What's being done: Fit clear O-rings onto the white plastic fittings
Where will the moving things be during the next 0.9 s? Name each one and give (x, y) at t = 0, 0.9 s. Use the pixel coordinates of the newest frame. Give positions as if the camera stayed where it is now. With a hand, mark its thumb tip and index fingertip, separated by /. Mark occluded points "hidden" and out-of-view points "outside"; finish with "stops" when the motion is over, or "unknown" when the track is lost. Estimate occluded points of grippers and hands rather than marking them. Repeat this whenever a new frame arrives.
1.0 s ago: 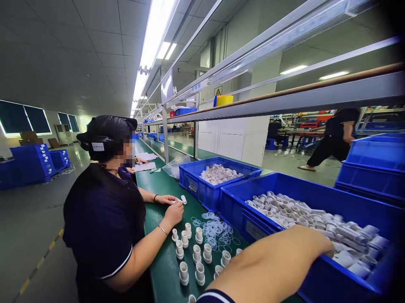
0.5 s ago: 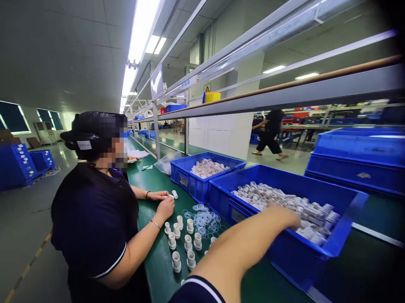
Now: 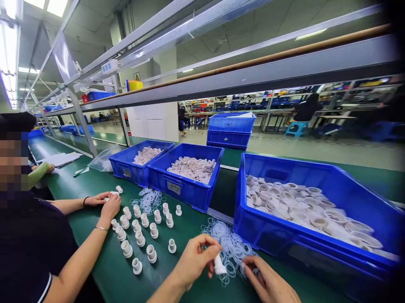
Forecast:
left hand: (221, 245)/(220, 249) (220, 254)/(219, 254)
right hand: (244, 265)/(243, 266) (240, 269)/(236, 270)

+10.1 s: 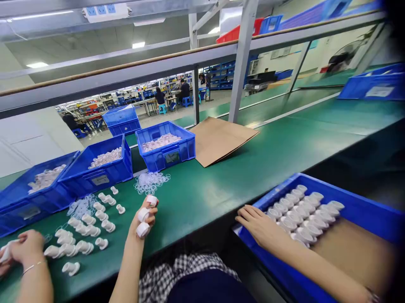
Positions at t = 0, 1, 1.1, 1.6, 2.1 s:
white plastic fittings: (146, 216) (139, 245) (139, 243) (150, 223) (144, 234)
left hand: (84, 202)/(93, 204) (139, 228)/(145, 224) (138, 227)/(144, 221) (152, 211)/(155, 203) (148, 221)/(155, 215)
right hand: (249, 223)/(238, 221) (271, 211)/(262, 212) (268, 207)/(260, 209) (265, 206)/(259, 208) (280, 212)/(274, 211)

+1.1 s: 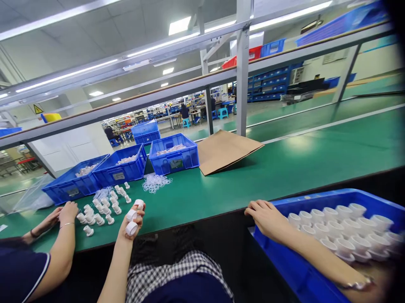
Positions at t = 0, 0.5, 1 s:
white plastic fittings: (134, 217) (145, 207) (139, 213)
left hand: (136, 206)/(141, 203) (149, 198)/(152, 193) (144, 205)/(151, 202)
right hand: (255, 214)/(247, 216) (252, 213)/(245, 214) (267, 221)/(260, 219)

